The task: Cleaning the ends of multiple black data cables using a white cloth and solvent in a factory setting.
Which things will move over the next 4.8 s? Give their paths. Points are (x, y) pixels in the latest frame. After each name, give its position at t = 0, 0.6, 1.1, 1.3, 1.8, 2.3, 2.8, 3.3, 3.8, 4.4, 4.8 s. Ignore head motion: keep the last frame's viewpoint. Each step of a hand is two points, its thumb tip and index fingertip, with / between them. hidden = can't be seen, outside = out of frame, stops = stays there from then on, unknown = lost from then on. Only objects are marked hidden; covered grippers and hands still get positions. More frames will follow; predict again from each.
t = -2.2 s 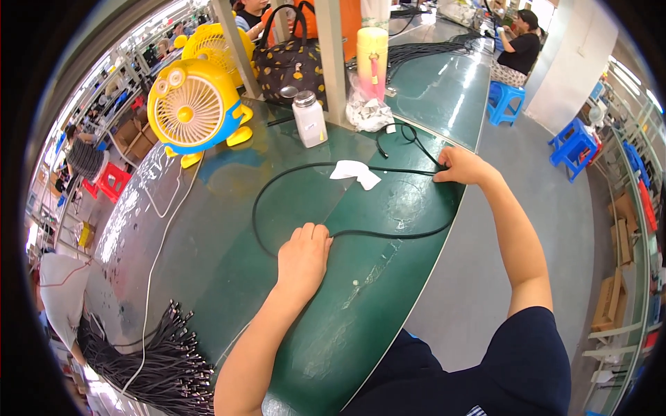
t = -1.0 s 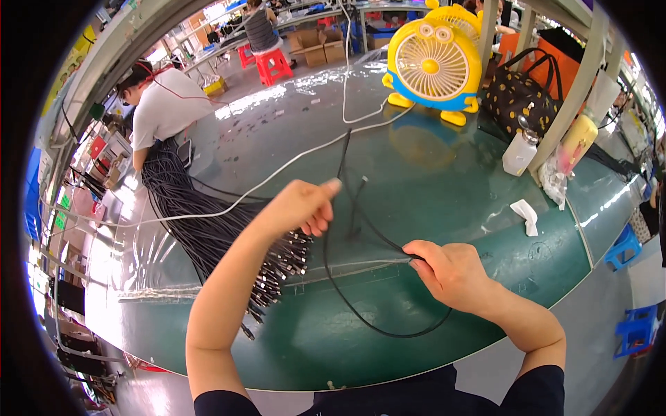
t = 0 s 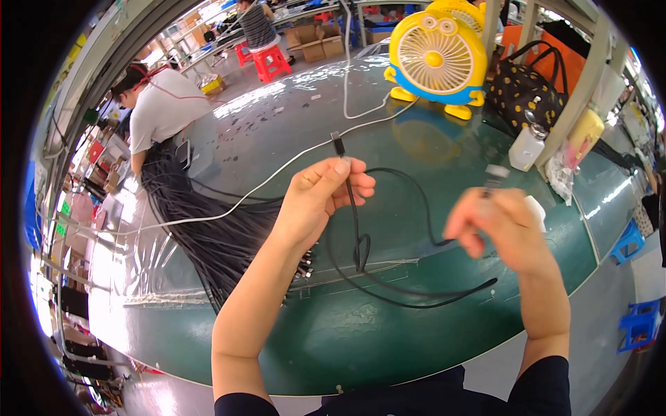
single black data cable: (401, 302) (419, 304) (419, 303) (419, 302) (418, 302) (422, 302) (415, 309) (412, 318) (410, 319) (412, 316) (403, 315)
left hand: (343, 163)/(362, 168) (390, 206)/(391, 215) (393, 220)/(388, 224) (393, 227)/(388, 232) (391, 234)/(384, 237) (391, 237)/(385, 241) (397, 236)/(409, 256) (395, 235)/(408, 254) (397, 234)/(409, 253) (397, 235)/(405, 252) (395, 241)/(406, 220)
right hand: (470, 204)/(451, 233) (405, 198)/(399, 190) (411, 211)/(405, 196) (411, 218)/(405, 203) (426, 202)/(409, 199) (419, 219)/(407, 201) (407, 225)/(400, 209) (408, 222)/(396, 208) (413, 215)/(398, 209) (417, 211)/(398, 218) (402, 220)/(394, 221)

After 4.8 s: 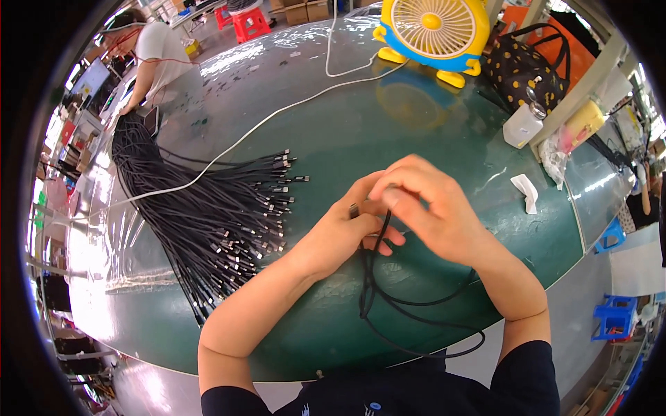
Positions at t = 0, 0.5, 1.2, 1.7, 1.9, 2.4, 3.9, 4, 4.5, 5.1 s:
single black data cable: (390, 300) (382, 310) (394, 306) (394, 309) (402, 280) (388, 274) (586, 183) (582, 173) (576, 186) (570, 198)
large bundle of black cables: (203, 213) (203, 213) (203, 213) (203, 213) (203, 213) (203, 213) (221, 257) (218, 257) (215, 246) (230, 228)
left hand: (381, 215)/(394, 190) (362, 220)/(386, 239) (376, 234)/(385, 242) (380, 235)/(394, 241) (367, 209)/(404, 222) (339, 166)/(353, 159) (192, 276)/(193, 271) (175, 285)/(173, 273) (205, 285)/(173, 230) (198, 259)/(172, 228)
right hand: (394, 192)/(383, 192) (404, 175)/(393, 183) (416, 178)/(395, 180) (416, 177)/(393, 178) (416, 159)/(394, 159) (387, 245)/(359, 216) (609, 166)/(613, 157) (587, 166)/(590, 156) (576, 164)/(586, 154) (294, 339)/(259, 321)

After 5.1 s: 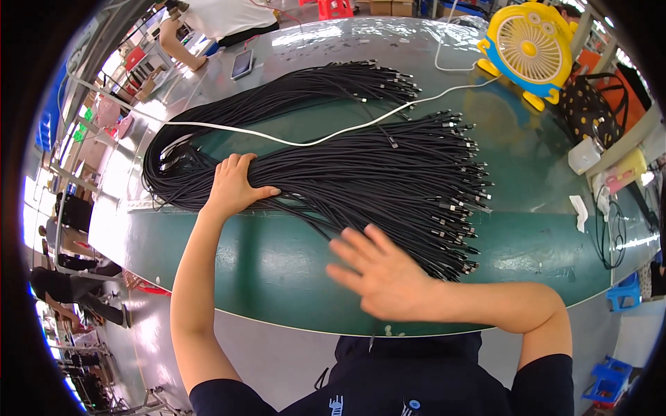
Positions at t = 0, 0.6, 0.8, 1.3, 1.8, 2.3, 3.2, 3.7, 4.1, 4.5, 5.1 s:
large bundle of black cables: (307, 177) (316, 233) (313, 235) (318, 227) (310, 228) (285, 125) (351, 121) (381, 123) (372, 129) (278, 135) (355, 138)
white power cord: (307, 144) (307, 144) (307, 144) (316, 41) (376, 89) stops
left hand: (272, 193)/(251, 158) (284, 259)/(266, 220) (299, 187)/(283, 164) (323, 41)/(326, 55) (349, 77)/(334, 81) (398, 136)/(377, 103) (355, 141)/(349, 118) (397, 118)/(394, 119) (396, 115)/(387, 96) (188, 138)/(185, 144) (203, 127)/(196, 134)
right hand: (364, 291)/(335, 264) (399, 249)/(382, 215) (348, 206)/(341, 177) (406, 182)/(407, 162) (401, 167)/(398, 141) (439, 183)/(442, 157) (472, 180)/(474, 153) (474, 197)/(483, 186) (477, 203)/(490, 199) (451, 174)/(451, 158) (393, 105)/(405, 103)

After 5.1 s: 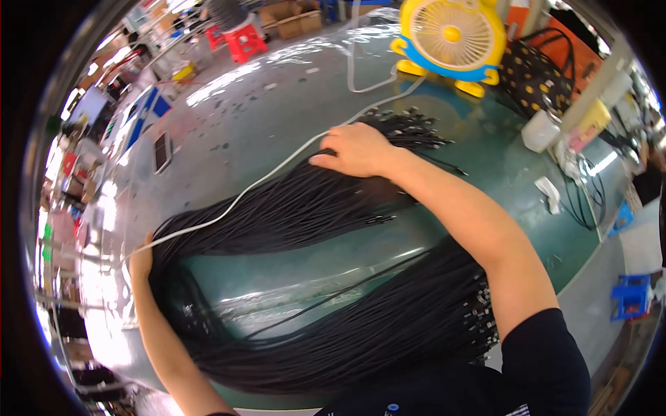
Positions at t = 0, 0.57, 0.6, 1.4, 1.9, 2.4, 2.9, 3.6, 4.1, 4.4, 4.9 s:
white cloth: (548, 192) (548, 192) (548, 192) (438, 242) (443, 263) (541, 156) (484, 96) (500, 105) (492, 116) (558, 112) (552, 113)
large bundle of black cables: (291, 208) (312, 196) (311, 195) (332, 199) (332, 196) (317, 204) (313, 197) (300, 202) (303, 210) (326, 190) (339, 182)
yellow and blue desk fan: (452, 34) (452, 34) (452, 34) (452, 34) (452, 34) (452, 34) (452, 34) (465, 50) (479, 53) stops
left hand: (149, 236)/(146, 242) (190, 280)/(178, 276) (201, 285)/(192, 277) (330, 218)/(312, 180) (342, 194)/(319, 173) (359, 250)/(357, 236) (373, 245)/(373, 229) (374, 246)/(373, 230) (374, 249)/(376, 230) (387, 236)/(379, 239) (382, 228)/(376, 236)
right hand: (316, 163)/(329, 151) (503, 166)/(495, 162) (517, 172)/(510, 166) (452, 232)/(448, 227) (452, 262)/(452, 256) (550, 146)/(544, 141) (491, 88)/(493, 86) (498, 95)/(495, 93) (502, 117)/(502, 108) (561, 114)/(562, 102) (546, 113)/(552, 106)

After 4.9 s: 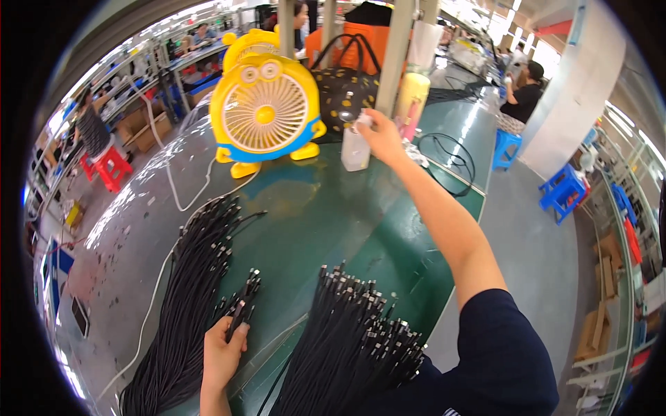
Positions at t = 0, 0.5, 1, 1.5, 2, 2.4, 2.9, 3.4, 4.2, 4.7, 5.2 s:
white cloth: (363, 122) (352, 121) (295, 235) (245, 322) (248, 324) (260, 318) (265, 318) (249, 295) (254, 323) (253, 323) (261, 322)
large bundle of black cables: (190, 307) (195, 302) (175, 326) (170, 358) (174, 360) (174, 357) (175, 355) (173, 355) (172, 357) (172, 354) (173, 352)
left hand: (243, 327)/(243, 336) (243, 332)/(241, 338) (225, 312)/(233, 316) (226, 325)/(240, 333) (244, 330)/(242, 333) (239, 328)/(238, 332) (235, 322)/(242, 325) (231, 326)/(244, 329) (233, 326)/(249, 336) (244, 332)/(239, 333) (244, 330)/(242, 330)
right hand: (355, 127)/(362, 114) (350, 132)/(353, 123) (289, 224)/(287, 225) (235, 316)/(238, 317) (242, 320)/(242, 320) (254, 313)/(254, 311) (263, 318)/(261, 313) (247, 290)/(235, 279) (245, 317)/(245, 319) (247, 318)/(240, 311) (254, 319)/(253, 316)

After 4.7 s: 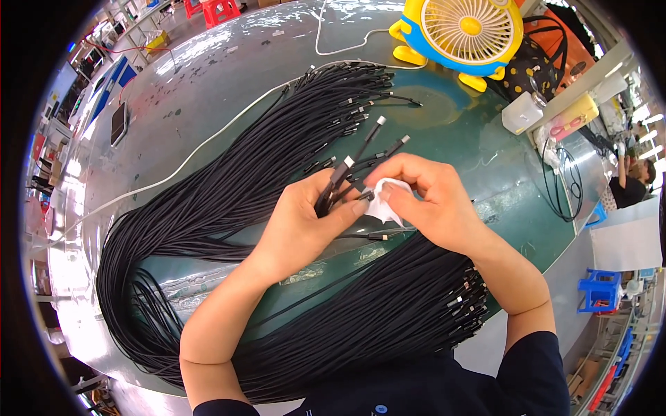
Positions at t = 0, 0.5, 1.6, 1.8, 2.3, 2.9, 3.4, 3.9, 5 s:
white cloth: (386, 202) (383, 206) (360, 206) (359, 202) (359, 194) (385, 202) (342, 192) (355, 192) (354, 191)
large bundle of black cables: (239, 185) (240, 184) (214, 192) (215, 194) (215, 196) (197, 201) (198, 204) (199, 204) (208, 202)
left hand: (363, 205)/(353, 203) (361, 204)/(354, 202) (328, 213)/(337, 212) (328, 193)/(334, 203) (335, 193)/(328, 196) (309, 189)/(312, 182) (318, 188)/(313, 204) (325, 188)/(312, 195) (334, 190)/(327, 204)
right hand: (386, 192)/(377, 180) (381, 198)/(375, 194) (357, 198)/(348, 191) (355, 192)/(356, 193) (357, 185)/(353, 178) (384, 193)/(377, 190) (338, 176)/(333, 173) (349, 178)/(347, 178) (355, 183)/(350, 178)

